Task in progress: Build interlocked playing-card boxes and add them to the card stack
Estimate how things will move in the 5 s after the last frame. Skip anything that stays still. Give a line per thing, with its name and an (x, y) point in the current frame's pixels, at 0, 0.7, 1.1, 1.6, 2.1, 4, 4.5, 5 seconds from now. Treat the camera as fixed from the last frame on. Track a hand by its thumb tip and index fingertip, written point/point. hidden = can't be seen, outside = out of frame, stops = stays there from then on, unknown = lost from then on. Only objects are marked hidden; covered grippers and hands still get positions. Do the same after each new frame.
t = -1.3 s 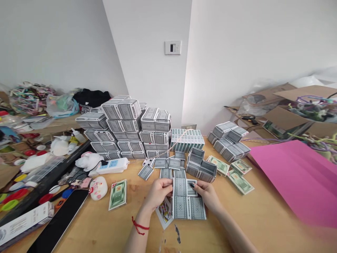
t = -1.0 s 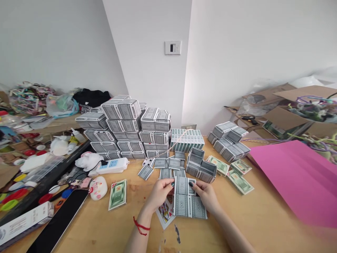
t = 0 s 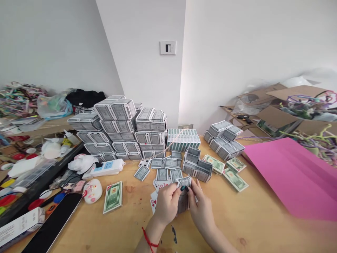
interlocked playing-card assembly: (183, 195) (186, 195) (187, 198) (179, 191) (177, 179) (154, 173) (157, 175) hidden
left hand: (182, 188)/(183, 196) (183, 188)/(189, 182) (185, 185)/(189, 186) (171, 178)/(170, 184) (170, 181)/(168, 172) (153, 173)/(151, 167) (156, 174)/(155, 171) unknown
right hand: (190, 191)/(187, 180) (190, 186)/(187, 193) (191, 186)/(189, 193) (194, 183)/(189, 179) (189, 187)/(187, 185) (171, 213)/(166, 197) (169, 214)/(167, 192) (176, 208)/(170, 199)

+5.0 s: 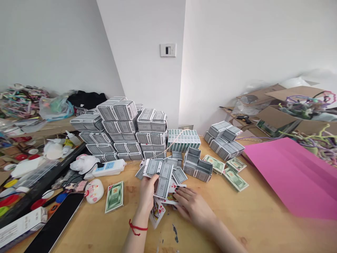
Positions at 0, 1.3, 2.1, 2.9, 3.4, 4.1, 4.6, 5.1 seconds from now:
interlocked playing-card assembly: hidden (165, 184) (172, 188) (174, 191) (174, 196) (175, 196) (176, 198) (177, 198)
red face playing card: (170, 199) (187, 182) (189, 182) (193, 187) (193, 191) (191, 187) stops
right hand: (177, 207)/(171, 199) (194, 180)/(195, 177) (193, 191)/(194, 186) (196, 182)/(190, 180) (194, 185)/(187, 187) (194, 183)/(190, 185) (192, 183)/(188, 188) (192, 182)/(191, 190)

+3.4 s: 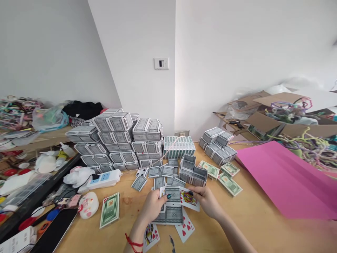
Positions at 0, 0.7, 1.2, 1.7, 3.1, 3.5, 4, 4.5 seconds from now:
interlocked playing-card assembly: (170, 205) (172, 205) (173, 207) (174, 207) (174, 205) (173, 206) (175, 186) (170, 179)
red face playing card: (189, 199) (187, 195) (187, 196) (187, 196) (188, 195) (187, 195) (191, 187) (187, 183)
left hand: (170, 195)/(171, 199) (172, 196)/(171, 201) (172, 196)/(172, 201) (173, 196)/(173, 202) (173, 194)/(168, 194) (171, 193)/(169, 193) (166, 192)/(169, 193) (163, 191)/(171, 191)
right hand: (189, 193)/(183, 196) (189, 191)/(186, 193) (188, 190)/(185, 196) (188, 190)/(187, 198) (189, 189)/(187, 196) (188, 191)/(186, 198) (193, 191)/(188, 188) (191, 190)/(187, 182)

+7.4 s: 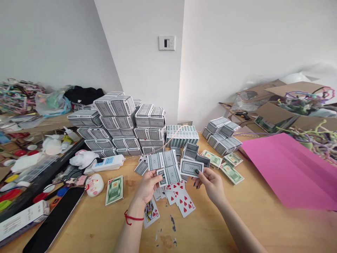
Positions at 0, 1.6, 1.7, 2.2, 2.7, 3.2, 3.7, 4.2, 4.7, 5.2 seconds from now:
interlocked playing-card assembly: (166, 167) hidden (175, 171) (175, 171) (175, 171) (174, 171) (175, 168) (178, 169) (177, 174) (169, 185)
red face playing card: (191, 168) (189, 180) (189, 180) (189, 179) (189, 179) (188, 178) hidden hidden hidden hidden
right hand: (199, 172)/(197, 177) (189, 180)/(194, 190) (189, 180)/(193, 190) (189, 179)/(193, 188) (189, 181)/(191, 188) (189, 178)/(189, 186) (187, 181)/(185, 171) (188, 179)/(184, 184) (187, 179)/(187, 187) (179, 188)/(177, 196)

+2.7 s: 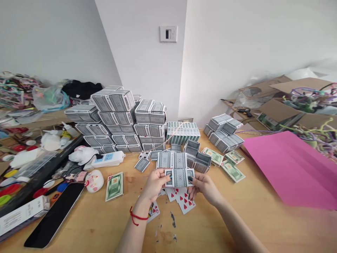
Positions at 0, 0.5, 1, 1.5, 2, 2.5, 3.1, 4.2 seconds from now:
interlocked playing-card assembly: (175, 168) (174, 168) (176, 165) (179, 167) (178, 172) (170, 182) (177, 173) (178, 173)
left hand: (174, 176)/(175, 172) (177, 175)/(179, 175) (181, 175)/(182, 172) (182, 175)/(182, 174) (179, 177)/(181, 169) unknown
right hand: (190, 178)/(191, 186) (190, 176)/(189, 183) (188, 178)/(185, 168) (189, 177)/(185, 181) (188, 177)/(187, 184) (180, 185)/(177, 193) (193, 171)/(186, 171) (190, 175)/(188, 173)

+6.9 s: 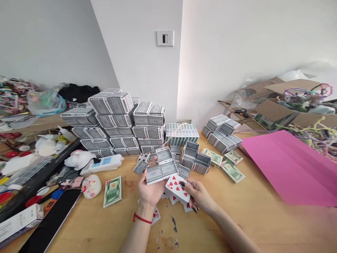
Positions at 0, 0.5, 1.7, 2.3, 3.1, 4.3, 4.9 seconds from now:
interlocked playing-card assembly: (161, 167) (162, 167) (166, 173) (168, 174) (174, 176) (171, 189) (173, 189)
hearts number playing card: (179, 188) (183, 179) (186, 181) (187, 182) (190, 184) (189, 180) (190, 181)
left hand: (146, 167)/(156, 158) (155, 170)/(160, 164) (168, 173)/(169, 169) (170, 174)/(171, 168) (175, 175)/(175, 170) (166, 179)/(164, 172) (169, 180)/(167, 173)
right hand: (183, 182)/(184, 191) (187, 177)/(186, 182) (190, 178)/(193, 186) (191, 179)/(194, 187) (191, 176)/(191, 183) (192, 176)/(190, 179) (189, 178)/(190, 184)

